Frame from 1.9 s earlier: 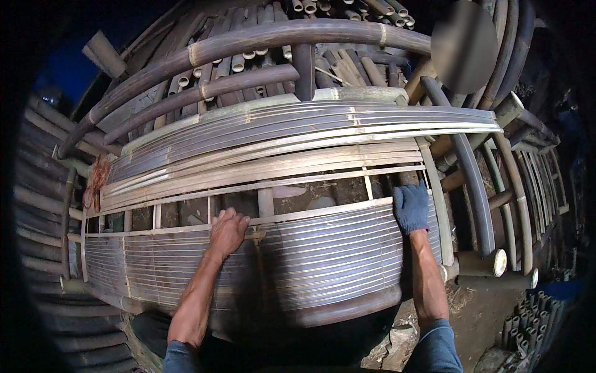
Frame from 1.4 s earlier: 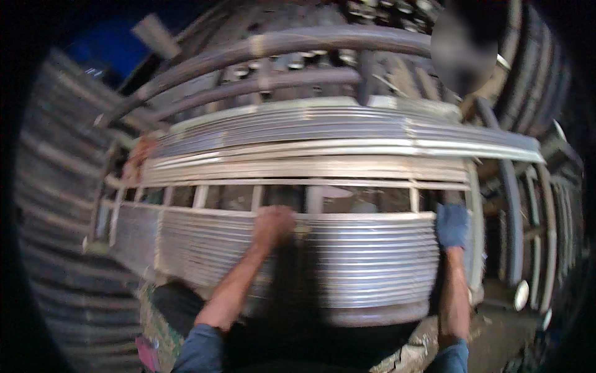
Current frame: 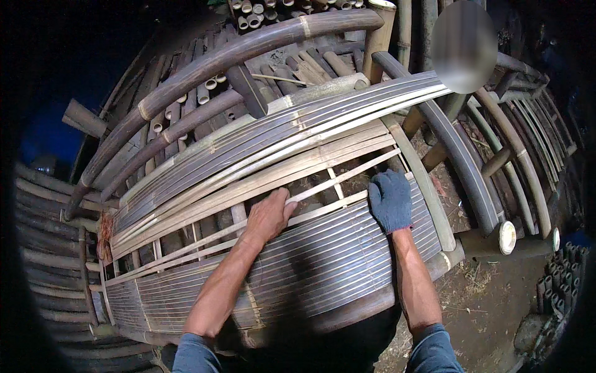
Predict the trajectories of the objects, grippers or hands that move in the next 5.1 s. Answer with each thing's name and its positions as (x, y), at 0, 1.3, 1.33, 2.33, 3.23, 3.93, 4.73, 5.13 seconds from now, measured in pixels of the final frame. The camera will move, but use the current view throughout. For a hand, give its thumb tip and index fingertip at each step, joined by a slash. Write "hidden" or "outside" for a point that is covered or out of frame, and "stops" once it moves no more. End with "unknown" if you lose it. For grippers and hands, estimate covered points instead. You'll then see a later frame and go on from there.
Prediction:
long pale bamboo slat: (245, 241) (244, 242) (244, 241) (244, 243) (243, 244) (259, 227) (283, 225) (277, 227)
long pale bamboo slat: (242, 225) (242, 236) (242, 233) (237, 212) stops
left hand: (295, 202)/(284, 200) (313, 212)/(303, 216) (312, 208)/(302, 212) (342, 210)/(336, 212) (336, 211)/(330, 207) (218, 250)/(206, 244) (218, 247)/(214, 243) (213, 251)/(214, 252)
right hand: (374, 185)/(378, 181) (376, 180)/(383, 171) (377, 180)/(384, 172) (375, 185)/(379, 185) (377, 179)/(382, 183) (391, 167)/(396, 163) (413, 166)/(418, 160) (401, 177)/(409, 166)

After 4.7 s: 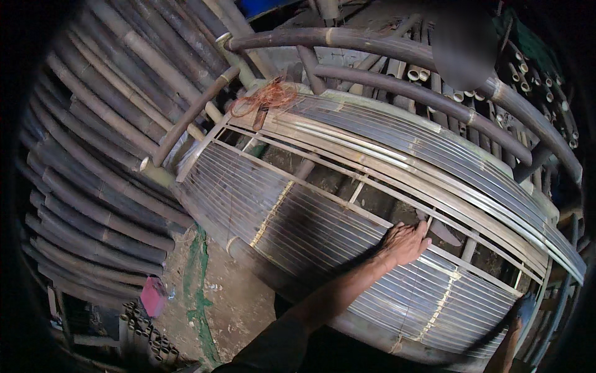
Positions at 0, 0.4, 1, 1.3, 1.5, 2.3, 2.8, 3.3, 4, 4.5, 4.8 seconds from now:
long pale bamboo slat: (464, 265) (464, 264) (453, 261) (450, 259) (454, 256) (453, 261) (453, 259) (441, 258) (465, 265) stops
thin copper wire strand: hidden hidden hidden hidden hidden (509, 340) (486, 307) (488, 282) (509, 288) (515, 304) (517, 323)
left hand: (427, 242)/(421, 233) (418, 240)/(408, 236) (403, 235)/(391, 231) (398, 231)/(388, 230) (446, 243)/(445, 230) (505, 293)/(494, 281) (505, 282)/(491, 283) (492, 280)/(486, 279) (504, 283)/(502, 284) (507, 282)/(502, 281) (506, 274)/(501, 273)
right hand: (527, 295)/(530, 293) (521, 296)/(527, 293) (521, 302)/(525, 297) (522, 299)/(526, 295) (517, 317)/(517, 315) (508, 372)/(511, 366) (518, 285)/(516, 286) (494, 282)/(491, 282) (517, 299)/(518, 292) (537, 330)/(535, 327) unknown

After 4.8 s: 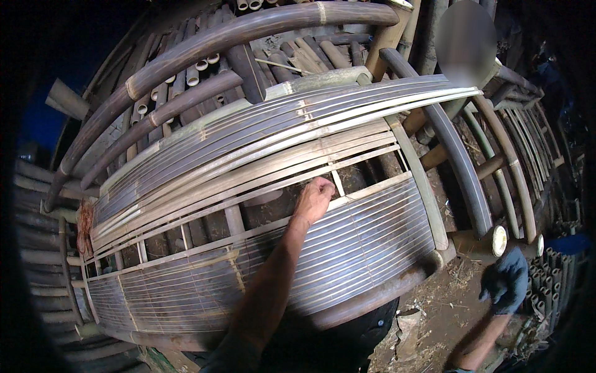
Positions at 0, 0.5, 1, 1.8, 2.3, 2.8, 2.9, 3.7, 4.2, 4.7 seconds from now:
thin copper wire strand: (391, 224) (413, 220) (358, 207) (353, 231) (350, 231) hidden hidden hidden hidden hidden
thin copper wire strand: hidden hidden hidden hidden hidden hidden hidden (251, 349) (227, 365) (217, 240)
left hand: (332, 185)/(331, 186) (341, 200)/(333, 204) (343, 200)/(334, 204) (341, 201)/(334, 204) (341, 203)/(333, 206) (299, 263)/(288, 244) (271, 287)/(255, 271) outside/(312, 370) (209, 293)/(208, 283) (193, 239)/(197, 242)
right hand: (507, 264)/(501, 256) (508, 229)/(508, 219) (365, 213)/(371, 210) (364, 244)/(368, 248) (377, 251)/(379, 255) (444, 251)/(436, 248) (458, 267)/(458, 262) (210, 301)/(225, 295) (219, 332)/(227, 331) (229, 214)/(240, 211)

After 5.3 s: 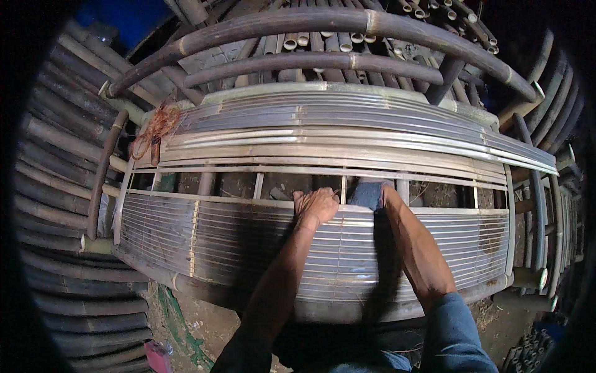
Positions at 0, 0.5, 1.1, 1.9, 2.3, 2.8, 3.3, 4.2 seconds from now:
thin copper wire strand: (344, 206) (341, 204) (392, 259) (353, 225) (356, 197) (344, 251) (356, 207) (353, 227)
right hand: (358, 199)/(363, 198) (343, 213)/(345, 203) (454, 306)/(457, 301) (368, 238)/(369, 236) (414, 149)/(405, 166) (358, 262)/(358, 275) (410, 166)/(401, 184) (380, 237)/(378, 237)

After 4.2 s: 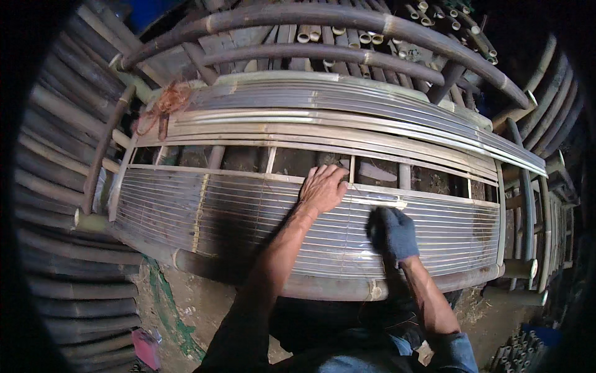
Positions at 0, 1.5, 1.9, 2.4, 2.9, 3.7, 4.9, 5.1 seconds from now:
thin copper wire strand: hidden hidden (285, 179) (271, 173) (274, 210) (284, 170) hidden hidden
left hand: (344, 186)/(346, 177) (257, 164)/(253, 169) (275, 168)/(276, 168) (271, 168)/(270, 172) (292, 264)/(295, 252) (272, 175)/(272, 175) (184, 249)/(173, 245) (183, 248)/(179, 246)
right hand: (384, 215)/(381, 216) (363, 158)/(365, 157) (303, 175)/(308, 173) (271, 173)/(280, 161) (393, 312)/(381, 298) (330, 172)/(331, 176) (410, 251)/(422, 244) (340, 225)/(364, 196)

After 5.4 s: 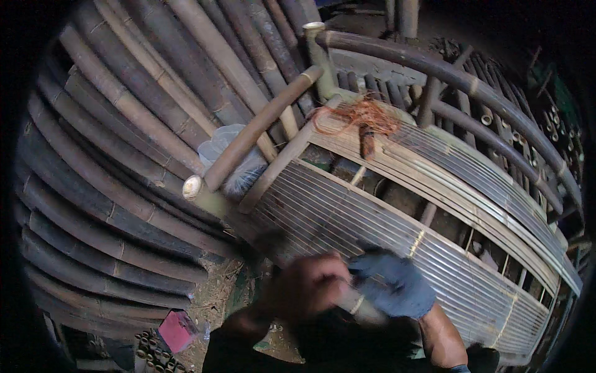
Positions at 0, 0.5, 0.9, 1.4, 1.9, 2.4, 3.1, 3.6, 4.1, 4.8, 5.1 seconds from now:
thin copper wire strand: (348, 270) (383, 200) (359, 196) (342, 182) (339, 196) (332, 213) (307, 214) (269, 203) hidden hidden hidden
left hand: (346, 278)/(345, 277) (352, 184)/(345, 183) (351, 190)/(353, 189) (319, 168)/(314, 166) (307, 180)/(303, 162) (299, 239)/(295, 243) (281, 215)/(276, 210) (195, 221)/(210, 221) (347, 175)/(346, 171) (334, 172)/(331, 173) (391, 208)/(378, 209)
right hand: (376, 282)/(370, 260) (409, 212)/(418, 209) (388, 229)/(393, 227) (383, 185)/(377, 183) (368, 228)/(364, 224) (376, 183)/(378, 172) (322, 216)/(323, 214) (468, 234)/(470, 226) (464, 250)/(470, 245) (481, 252)/(483, 255) (438, 222)/(453, 180)

